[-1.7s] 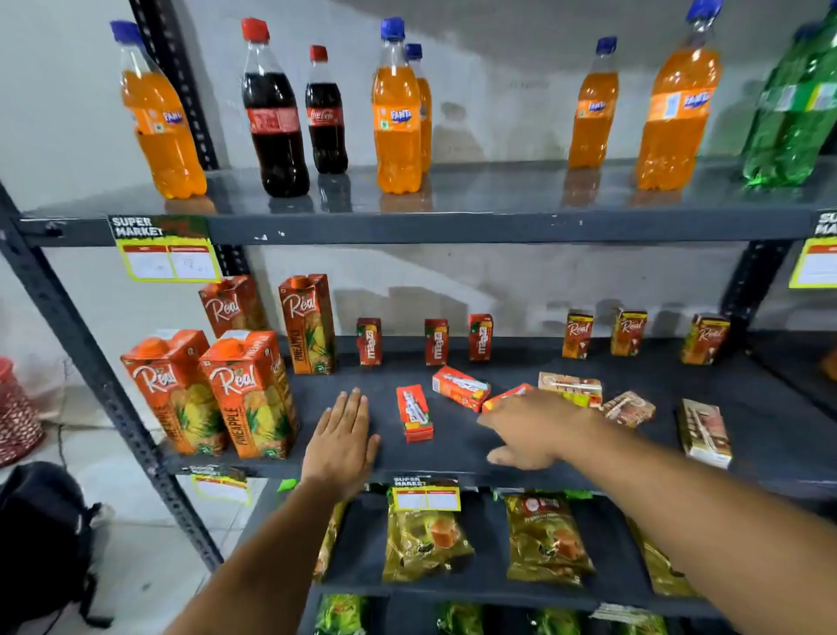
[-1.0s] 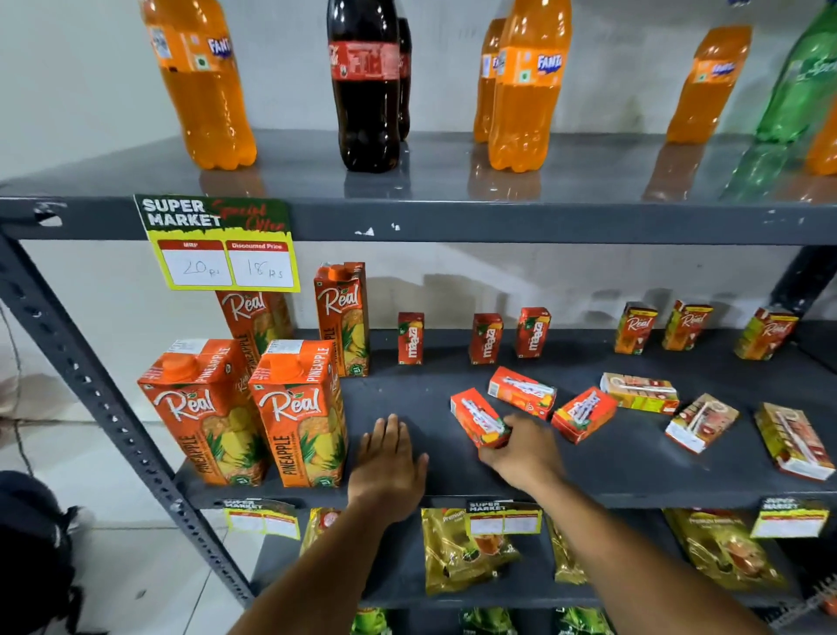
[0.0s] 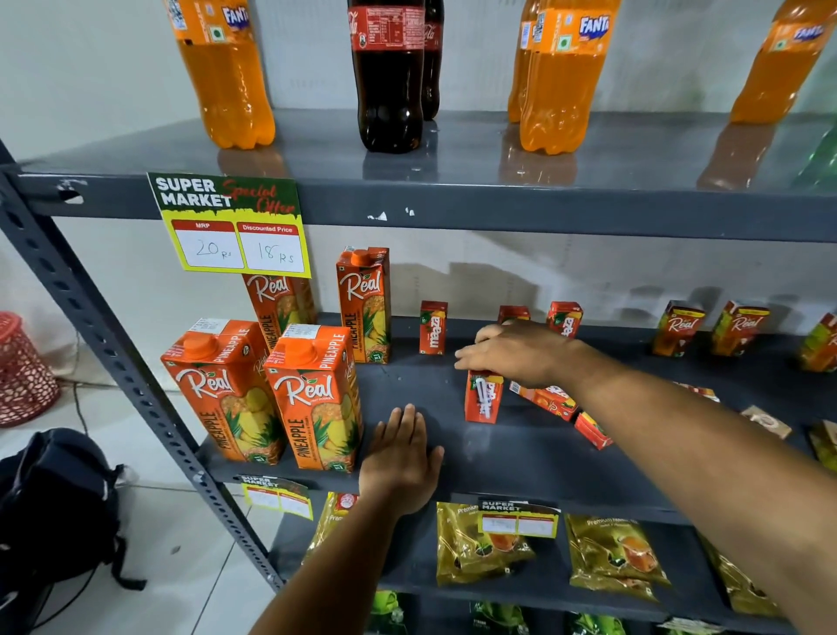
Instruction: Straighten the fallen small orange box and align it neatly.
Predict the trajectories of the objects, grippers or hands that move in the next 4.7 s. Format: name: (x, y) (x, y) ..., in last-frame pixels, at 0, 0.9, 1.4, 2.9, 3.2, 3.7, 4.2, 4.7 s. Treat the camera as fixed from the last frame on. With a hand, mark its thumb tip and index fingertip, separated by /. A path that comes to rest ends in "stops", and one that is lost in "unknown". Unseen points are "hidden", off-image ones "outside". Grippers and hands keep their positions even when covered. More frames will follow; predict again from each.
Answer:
small orange Maaza box: (592, 429) (592, 429) (592, 429) (592, 429) (592, 429) (618, 419) (609, 426) (609, 393)
left hand: (438, 444)/(414, 406) (437, 443)/(416, 406) (437, 444)/(414, 407) (438, 444)/(415, 406) (438, 444)/(414, 408) (542, 486)/(504, 440) (544, 470)/(504, 434) (544, 471)/(504, 434)
right hand: (492, 367)/(459, 365) (472, 338)/(503, 327) (557, 415)/(570, 389) (526, 385)/(546, 362) (513, 362)/(544, 355) (651, 414)/(613, 381) (617, 424)/(595, 399) (580, 407)/(618, 396)

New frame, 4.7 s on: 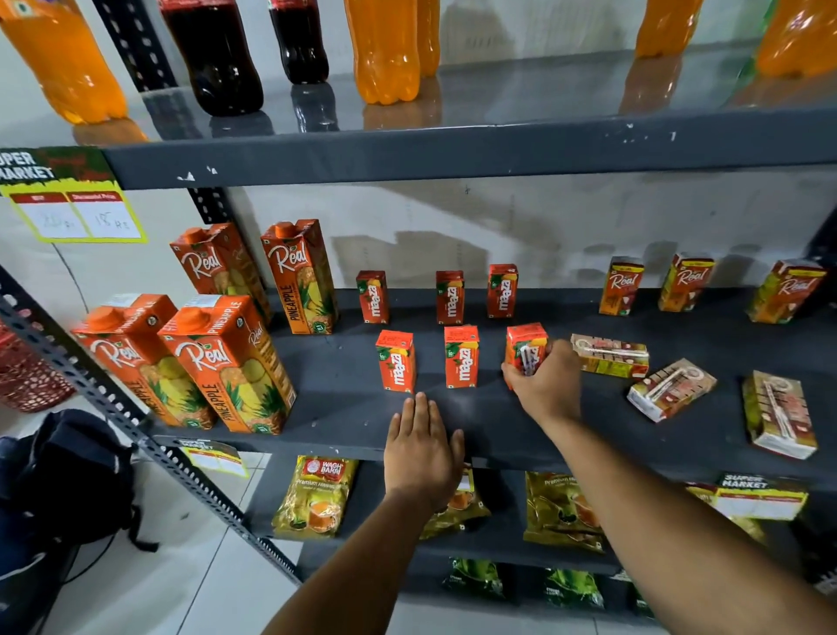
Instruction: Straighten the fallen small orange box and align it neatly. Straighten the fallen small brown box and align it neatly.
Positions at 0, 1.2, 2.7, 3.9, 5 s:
small brown Real juice box: (779, 414) (779, 414) (808, 361) outside outside
left hand: (457, 428)/(428, 395) (456, 434)/(430, 397) (620, 428)/(578, 393) stops
right hand: (500, 366)/(539, 354) (557, 348)/(512, 307) (767, 368)/(804, 359) (760, 375)/(796, 368) (700, 401)/(645, 357)

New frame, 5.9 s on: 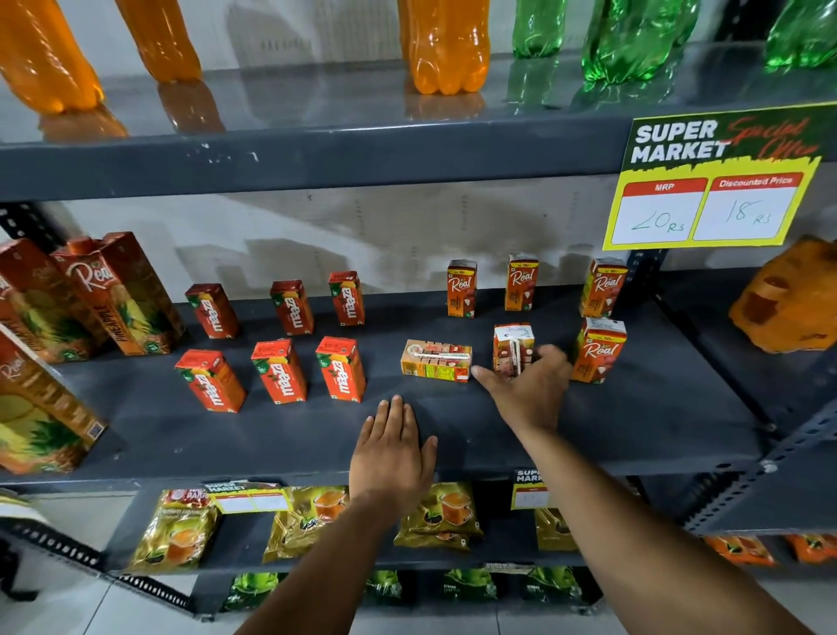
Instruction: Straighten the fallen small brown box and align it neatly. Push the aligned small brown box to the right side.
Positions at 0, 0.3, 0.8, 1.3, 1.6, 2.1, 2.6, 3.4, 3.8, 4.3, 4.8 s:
small brown Real juice box: (598, 351) (598, 351) (598, 351) (598, 351) (598, 351) (598, 351) (598, 351) (598, 351) (598, 351) (596, 340) (576, 336)
small brown Real juice box: (513, 350) (507, 360) (528, 360) (530, 356) (531, 353) (531, 353) (531, 353) (531, 353) (531, 353) (531, 353) (537, 349)
small brown Real juice box: (435, 360) (435, 360) (435, 360) (435, 360) (428, 360) (444, 349) (454, 356) (457, 355) (457, 352) (464, 349) (499, 345)
left hand: (430, 434)/(405, 399) (430, 434)/(404, 398) (429, 433)/(403, 398) (430, 433)/(404, 399) (431, 434)/(404, 398) (430, 439)/(401, 398) (430, 439)/(400, 399) (429, 440)/(400, 399) (458, 415)/(414, 363) (479, 384)/(468, 352) (524, 382)/(511, 343)
right hand: (478, 364)/(537, 348) (476, 330)/(522, 322) (537, 339)/(515, 333) (484, 374)/(459, 331) (453, 382)/(445, 342) (440, 339)/(437, 332) (467, 329)/(425, 329) (440, 315)/(465, 283) (623, 382)/(645, 324) (579, 380)/(578, 350) (549, 391)/(551, 346)

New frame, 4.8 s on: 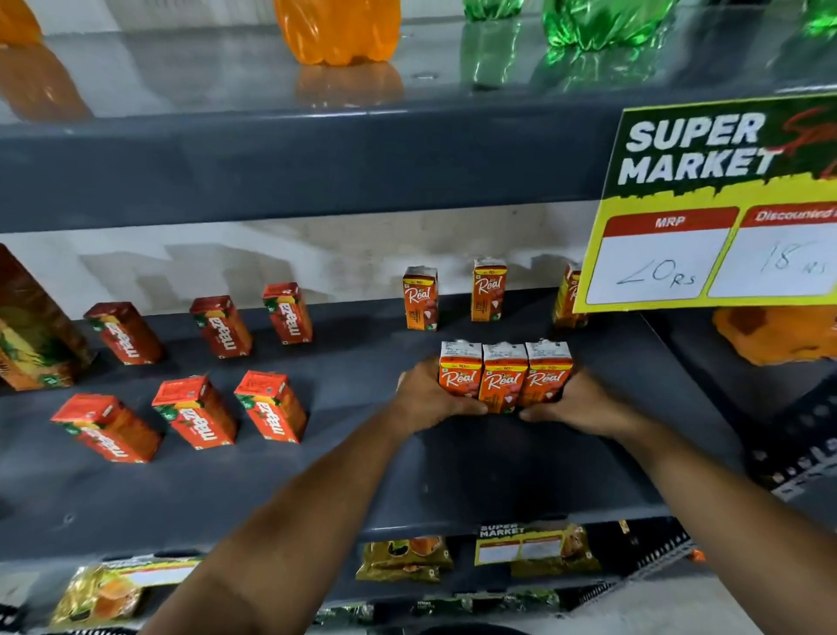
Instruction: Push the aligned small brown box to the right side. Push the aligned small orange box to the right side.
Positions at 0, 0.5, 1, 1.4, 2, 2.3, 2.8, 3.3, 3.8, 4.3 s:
small orange Maaza box: (107, 428) (107, 428) (107, 428) (107, 428) (107, 428) (107, 428) (107, 428) (135, 415) (163, 417) (136, 482)
small orange Maaza box: (195, 412) (195, 412) (195, 412) (195, 412) (195, 412) (195, 412) (195, 412) (195, 412) (191, 421) (166, 488)
small orange Maaza box: (272, 406) (272, 406) (272, 406) (272, 406) (272, 406) (272, 406) (272, 406) (278, 401) (239, 414) (223, 477)
small brown Real juice box: (547, 373) (580, 422) (599, 452) (591, 446) (585, 438) (592, 454) stops
small brown Real juice box: (504, 377) (525, 416) (545, 456) (545, 459) (546, 459) (554, 472) (554, 472) hidden hidden hidden
small brown Real juice box: (460, 371) (478, 413) (492, 453) (492, 455) (495, 456) (498, 465) stops
left hand: (490, 414)/(476, 367) (510, 455)/(496, 416) (525, 507)/(501, 463) (527, 504)/(488, 448) (530, 516)/(477, 416) (484, 600)/(391, 437) (115, 486)/outside (157, 449)/(154, 412) (180, 453)/(188, 421) (135, 526)/(156, 484)
right hand: (519, 421)/(521, 369) (532, 460)/(539, 408) (554, 502)/(556, 454) (556, 506)/(553, 451) (563, 522)/(554, 424) (639, 569)/(699, 443) (358, 605)/(364, 517) (258, 439)/(251, 401) (198, 467)/(221, 413) (193, 536)/(212, 463)

